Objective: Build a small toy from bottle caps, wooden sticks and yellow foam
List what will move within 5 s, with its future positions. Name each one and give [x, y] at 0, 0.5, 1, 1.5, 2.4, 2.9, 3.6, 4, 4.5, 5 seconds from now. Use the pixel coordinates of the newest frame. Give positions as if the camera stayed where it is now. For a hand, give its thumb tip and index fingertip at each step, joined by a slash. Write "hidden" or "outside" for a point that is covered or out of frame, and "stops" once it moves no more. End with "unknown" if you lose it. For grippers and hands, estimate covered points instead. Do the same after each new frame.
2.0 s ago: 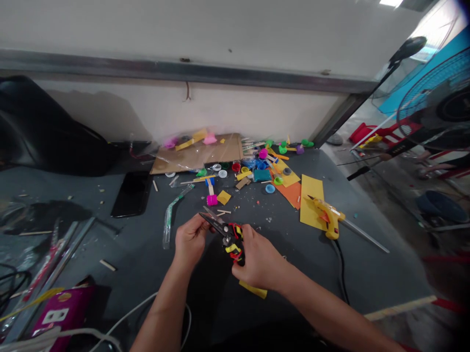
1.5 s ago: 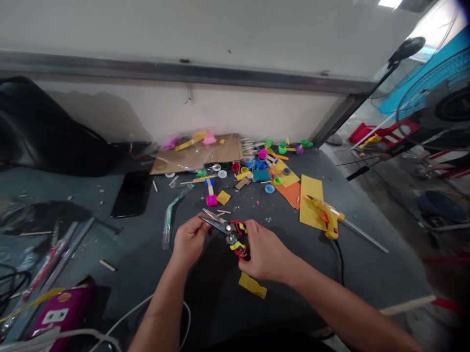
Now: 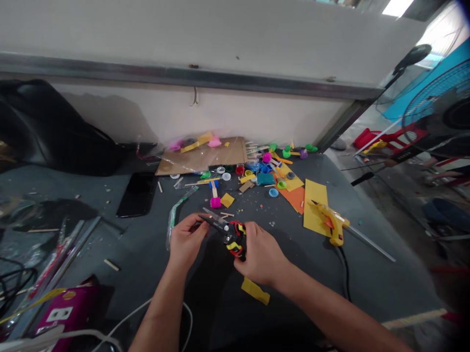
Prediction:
black and yellow snips: [232, 237] [234, 235] [236, 236] [231, 240] [266, 227] [264, 213] stops
short wooden stick: hidden hidden [210, 219] [207, 217] [204, 214] [206, 217] [207, 214] [221, 221] stops
left hand: [210, 222]/[210, 220] [213, 225]/[212, 227] [209, 219]/[214, 221] [210, 221]/[214, 220] [198, 216]/[199, 211] [202, 219]/[203, 220] [211, 218]/[211, 220] [223, 223]/[223, 225] [220, 220]/[222, 223] [225, 224]/[225, 228]
right hand: [239, 256]/[241, 232] [240, 252]/[244, 233] [242, 258]/[243, 239] [236, 262]/[238, 243] [265, 243]/[269, 232] [263, 220]/[270, 203] [225, 220]/[221, 221] [222, 221]/[223, 215] [224, 214]/[223, 213] [223, 215]/[221, 214]

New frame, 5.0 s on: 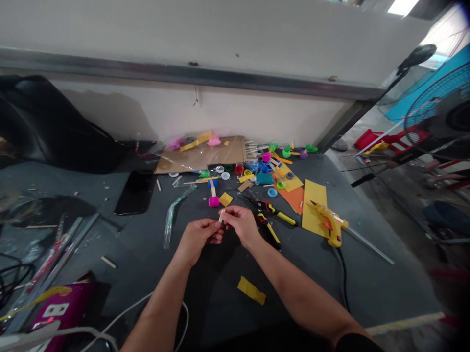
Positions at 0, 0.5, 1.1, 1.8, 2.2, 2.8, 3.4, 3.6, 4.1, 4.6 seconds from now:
black and yellow snips: [266, 213] [266, 213] [266, 213] [266, 213] [266, 213] [258, 230] [228, 244] stops
short wooden stick: [221, 218] [222, 217] [222, 217] [218, 220] [211, 217] [203, 213] [203, 221] stops
left hand: [223, 223]/[223, 227] [222, 222]/[223, 220] [223, 221]/[223, 222] [222, 223]/[222, 215] [216, 220]/[215, 220] [204, 216]/[204, 216] [208, 223]/[207, 222] [208, 225]/[207, 224] stops
right hand: [221, 214]/[219, 213] [225, 209]/[225, 211] [223, 212]/[224, 212] [219, 220]/[218, 219] [246, 214]/[251, 199] [261, 244]/[256, 225] [236, 262]/[233, 235] stops

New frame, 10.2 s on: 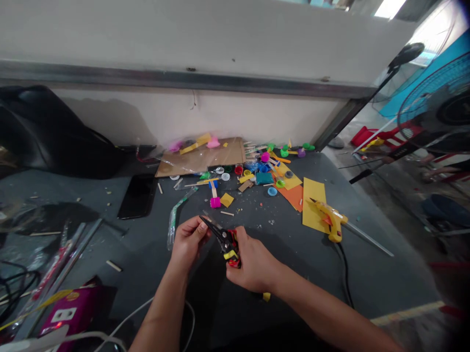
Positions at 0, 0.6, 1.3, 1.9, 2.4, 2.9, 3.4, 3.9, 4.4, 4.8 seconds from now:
black and yellow snips: [228, 244] [258, 209] [266, 203] stops
short wooden stick: [202, 224] [199, 211] [222, 219] stops
left hand: [208, 223]/[209, 229] [202, 212]/[206, 214] [223, 220]/[224, 222] [221, 219]/[220, 215] [220, 223]/[221, 219] [218, 220]/[215, 224] [216, 217]/[215, 219] [219, 220]/[220, 224] stops
right hand: [231, 265]/[234, 245] [257, 221]/[262, 208] [225, 215]/[224, 215] [229, 210]/[226, 211] [229, 215]/[227, 215] [230, 213]/[228, 214] [227, 216]/[226, 209] [227, 215]/[228, 215] [227, 216]/[228, 215] [232, 210]/[228, 212]

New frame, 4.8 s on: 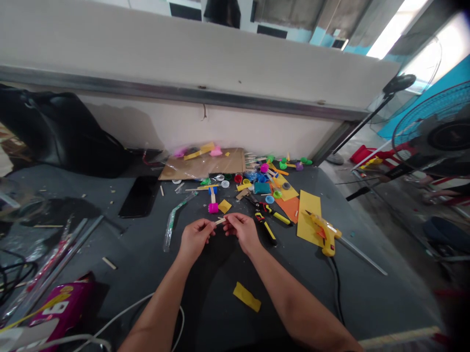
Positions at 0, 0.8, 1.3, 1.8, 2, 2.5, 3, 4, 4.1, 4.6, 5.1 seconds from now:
short wooden stick: [220, 222] [221, 221] [221, 221] [211, 203] stops
left hand: [216, 223]/[215, 229] [216, 222]/[217, 227] [218, 225]/[220, 230] [204, 208]/[208, 204] [205, 204]/[209, 202] stops
right hand: [229, 216]/[225, 218] [228, 217]/[228, 218] [226, 219]/[224, 218] [215, 194]/[213, 195] [212, 198]/[209, 198] stops

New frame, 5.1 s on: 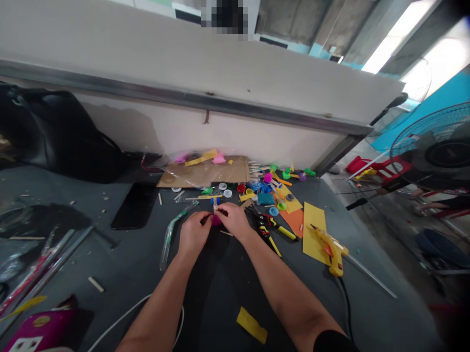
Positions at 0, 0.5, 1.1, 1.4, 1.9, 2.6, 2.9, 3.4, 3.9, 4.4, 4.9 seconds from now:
black and yellow snips: [267, 225] [267, 225] [267, 225] [267, 225] [267, 225] [267, 225] [267, 225] [267, 225] [276, 244] [260, 245] [263, 245]
short wooden stick: [216, 212] [223, 205] [232, 246] [222, 244] [238, 272] [230, 204] [273, 211] [237, 238] [229, 236] [246, 253] [248, 254]
white power cable: [147, 297] [147, 297] [147, 297] [147, 297] [147, 297] outside outside outside stops
left hand: [211, 217]/[213, 215] [208, 215]/[212, 213] [233, 254]/[233, 259] [224, 251]/[226, 253] [232, 281]/[233, 294] [227, 214]/[230, 221] [268, 221]/[268, 228] [239, 243]/[240, 247] [231, 242]/[232, 242] [244, 257]/[245, 265] [245, 257]/[245, 270]
right hand: [216, 212]/[215, 212] [221, 206]/[221, 210] [229, 250]/[233, 253] [254, 236]/[260, 224] [264, 237]/[276, 220] outside outside [268, 257]/[261, 250] [272, 256]/[266, 241] [250, 253]/[249, 246] [252, 251]/[255, 243]

